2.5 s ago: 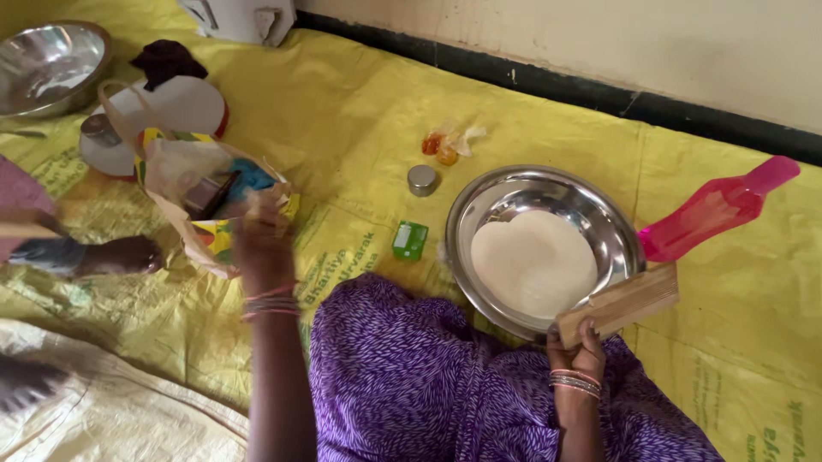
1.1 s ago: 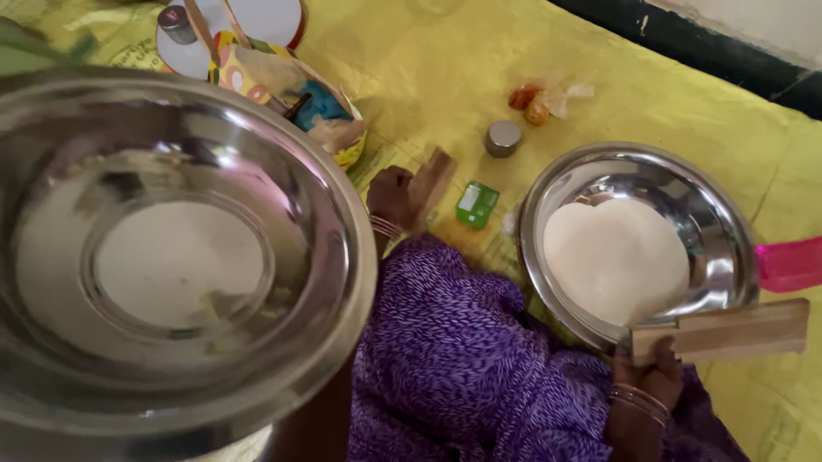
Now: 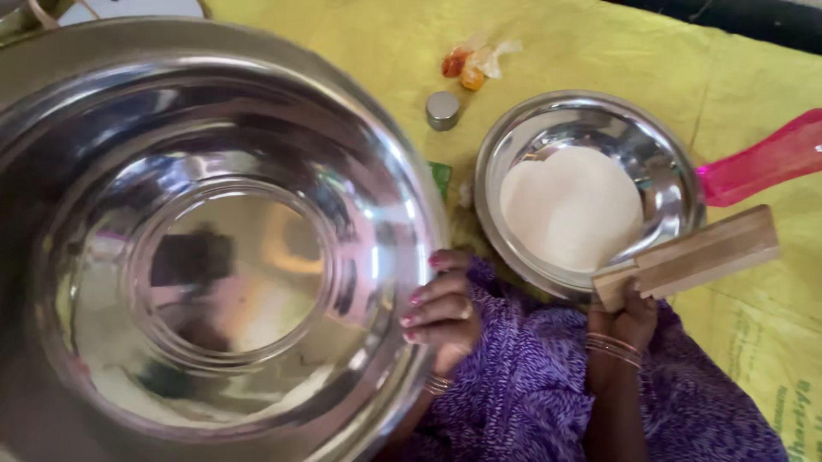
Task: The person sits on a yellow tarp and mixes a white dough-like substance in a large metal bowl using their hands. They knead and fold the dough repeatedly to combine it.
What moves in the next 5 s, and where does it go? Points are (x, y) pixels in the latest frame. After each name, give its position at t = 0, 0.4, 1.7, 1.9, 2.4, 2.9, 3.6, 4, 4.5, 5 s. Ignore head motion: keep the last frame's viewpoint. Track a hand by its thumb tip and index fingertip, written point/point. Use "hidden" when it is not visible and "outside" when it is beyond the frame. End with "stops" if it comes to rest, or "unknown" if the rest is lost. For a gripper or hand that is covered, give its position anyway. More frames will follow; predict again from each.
light grooved wooden paddle: (688, 258) (687, 261) (651, 239) (668, 245) (748, 284) (662, 261) (699, 240) (662, 234) (684, 238) (706, 242)
empty steel bowl: (218, 257) (291, 160) (479, 125) (466, 124) (448, 125) (462, 130) (466, 133) (548, 159) (586, 179) (606, 176)
large steel bowl of white flour: (588, 196) (588, 196) (588, 196) (588, 218) (641, 246) (595, 215) (553, 213) stops
left hand: (370, 242)/(400, 234) (254, 259)/(277, 240) (461, 206)/(469, 197) (456, 201)/(464, 192) (446, 190)/(454, 178) (450, 197)/(460, 185) (457, 208)/(466, 197) (505, 236)/(509, 235) (507, 254)/(527, 251) (501, 241)/(495, 214)
right hand: (635, 277)/(636, 262) (642, 280)/(644, 264) (651, 269)/(654, 271) (664, 291)/(668, 287) (736, 295)/(739, 310) (657, 280)/(662, 293) (682, 273)/(681, 268) (652, 270)/(681, 242) (620, 272)/(627, 267) (639, 278)/(652, 261)

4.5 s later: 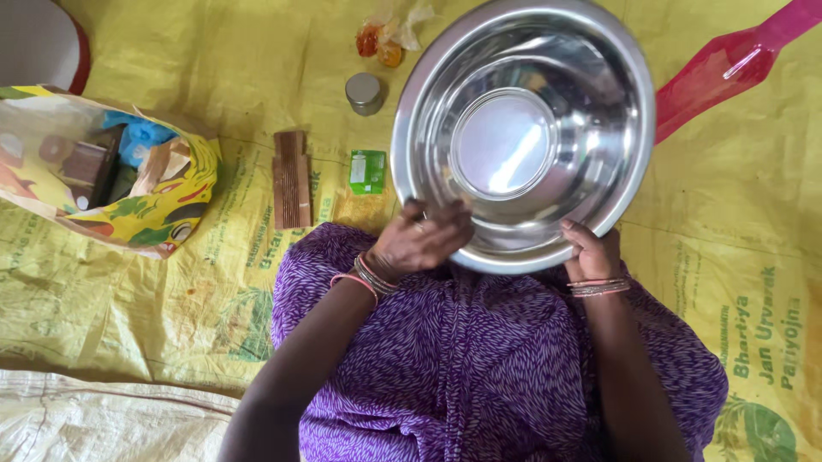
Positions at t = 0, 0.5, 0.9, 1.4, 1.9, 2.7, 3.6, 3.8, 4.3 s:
light grooved wooden paddle: (626, 181) (648, 182) (666, 183) (624, 165) (556, 175) (494, 239) (554, 213) (554, 207) (600, 217)
empty steel bowl: (520, 136) (538, 131) (419, 90) (387, 63) outside (465, 5) (478, 5) stops
left hand: (453, 226)/(471, 221) (445, 214)/(437, 184) (382, 191)/(373, 175) (370, 177)/(363, 169) (343, 92)/(341, 87) (419, 23)/(420, 30) (358, 206)/(365, 187) (368, 280)/(360, 273) (436, 295)/(418, 297)
right hand: (571, 222)/(578, 215) (587, 228)/(600, 208) (625, 212)/(640, 203) (582, 216)/(612, 194) (544, 211)/(558, 192) (510, 269)/(551, 242) (550, 246)/(572, 228) (558, 245)/(577, 225) (601, 253)/(595, 247)

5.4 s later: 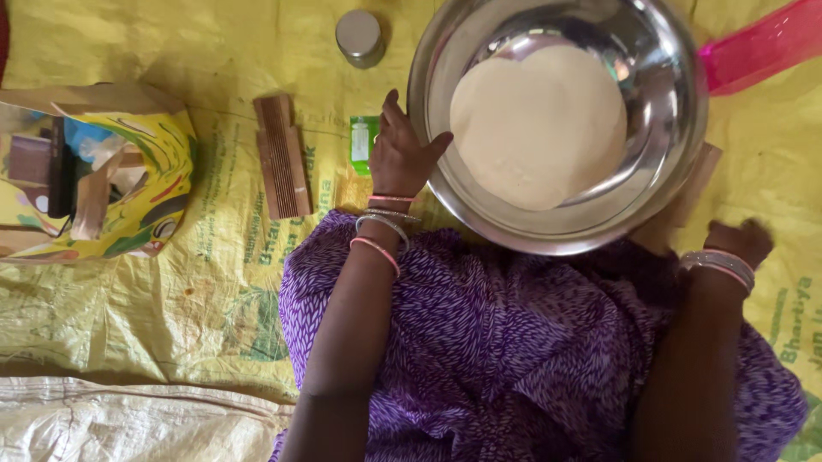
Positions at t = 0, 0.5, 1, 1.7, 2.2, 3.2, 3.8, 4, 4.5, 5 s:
left hand: (449, 138)/(391, 92) (430, 158)/(388, 98) (433, 155)/(389, 98) (433, 136)/(390, 87) (428, 139)/(391, 90) (426, 134)/(391, 86) (426, 145)/(390, 93) (426, 138)/(385, 89) (415, 134)/(384, 86) (415, 130)/(384, 89)
right hand: (717, 221)/(736, 215) (517, 186)/(515, 180) (511, 196)/(513, 189) (564, 151)/(549, 158) (559, 155)/(545, 157) (590, 145)/(600, 149) (539, 169)/(540, 166) (558, 151)/(560, 145) (595, 170)/(575, 174) (601, 165)/(585, 168)

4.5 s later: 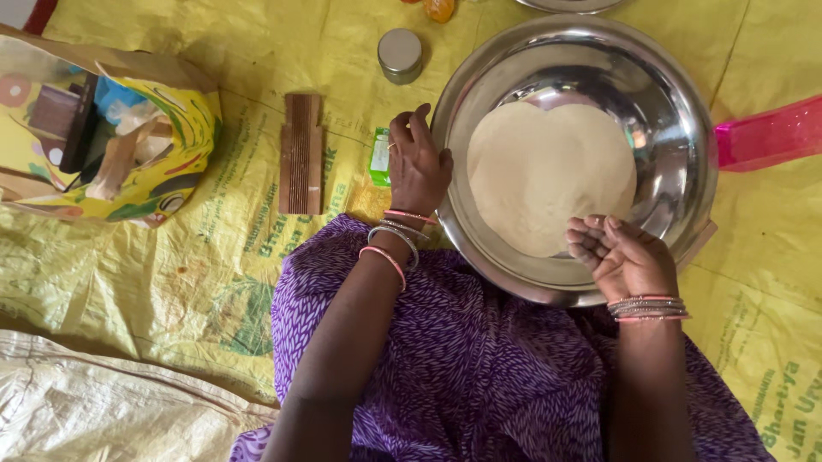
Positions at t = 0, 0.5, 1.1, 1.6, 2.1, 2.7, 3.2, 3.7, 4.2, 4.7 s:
right hand: (616, 223)/(596, 223) (623, 217)/(606, 218) (613, 213)/(595, 215) (610, 211)/(591, 215) (609, 210)/(590, 211) (604, 213)/(599, 187) (590, 217)/(610, 177) (578, 219)/(634, 166) (657, 214)/(756, 193) (745, 217)/(751, 211)

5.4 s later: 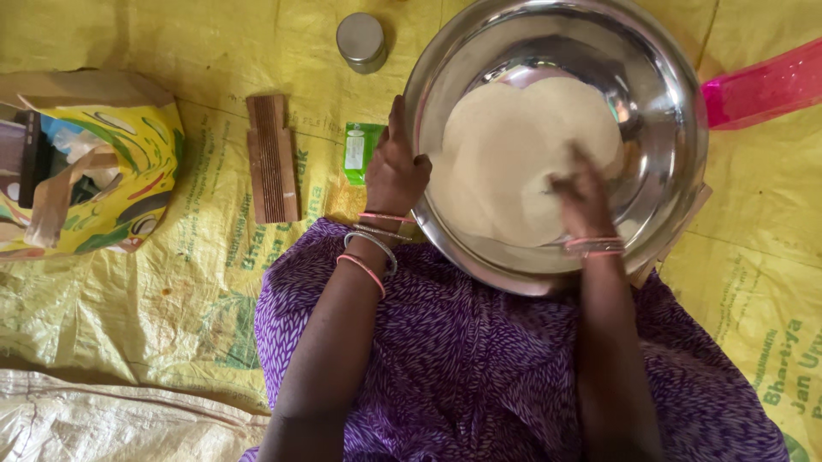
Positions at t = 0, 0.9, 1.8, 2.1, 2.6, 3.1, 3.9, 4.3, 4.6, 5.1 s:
large steel bowl of white flour: (555, 144) (552, 170) (554, 177) (553, 176) (555, 178) (559, 178) (554, 177) stops
left hand: (417, 159)/(390, 89) (425, 150)/(404, 97) (429, 137)/(399, 107) (425, 137)/(401, 111) (427, 139)/(407, 115) (427, 136)/(407, 111) (423, 139)/(404, 113) stops
right hand: (546, 186)/(562, 149) (465, 172)/(475, 138) (692, 181)/(704, 163) (614, 202)/(634, 166) (593, 178)/(596, 159) (564, 273)/(551, 258) (601, 168)/(611, 147) (510, 260)/(502, 248) (569, 222)/(578, 208) (601, 167)/(611, 145)

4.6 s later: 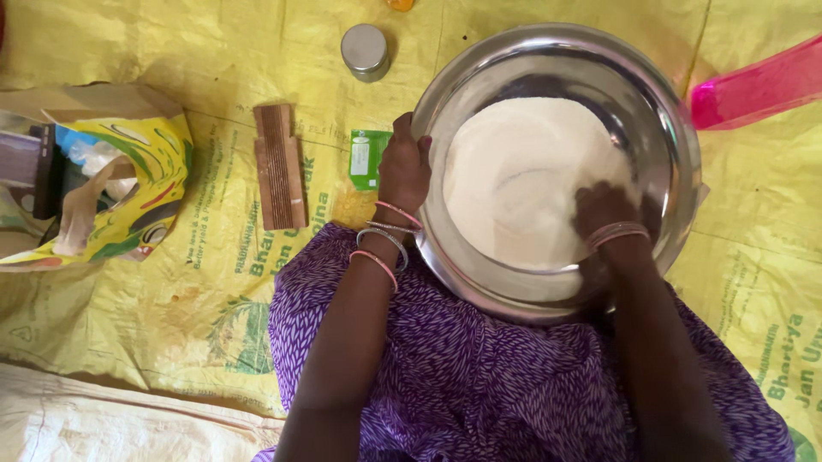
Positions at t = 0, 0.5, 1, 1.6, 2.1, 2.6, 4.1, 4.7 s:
left hand: (428, 139)/(411, 116) (425, 139)/(406, 118) (428, 142)/(410, 120) (433, 133)/(405, 110) (482, 155)/(479, 121) (475, 158)/(471, 136) (452, 136)/(446, 118) (454, 140)/(449, 123)
right hand: (570, 218)/(577, 204) (599, 162)/(608, 141) (488, 152)/(480, 138) (555, 225)/(558, 207) (646, 185)/(595, 171) (681, 225)/(640, 216) (532, 244)/(513, 236) (557, 216)/(566, 212)

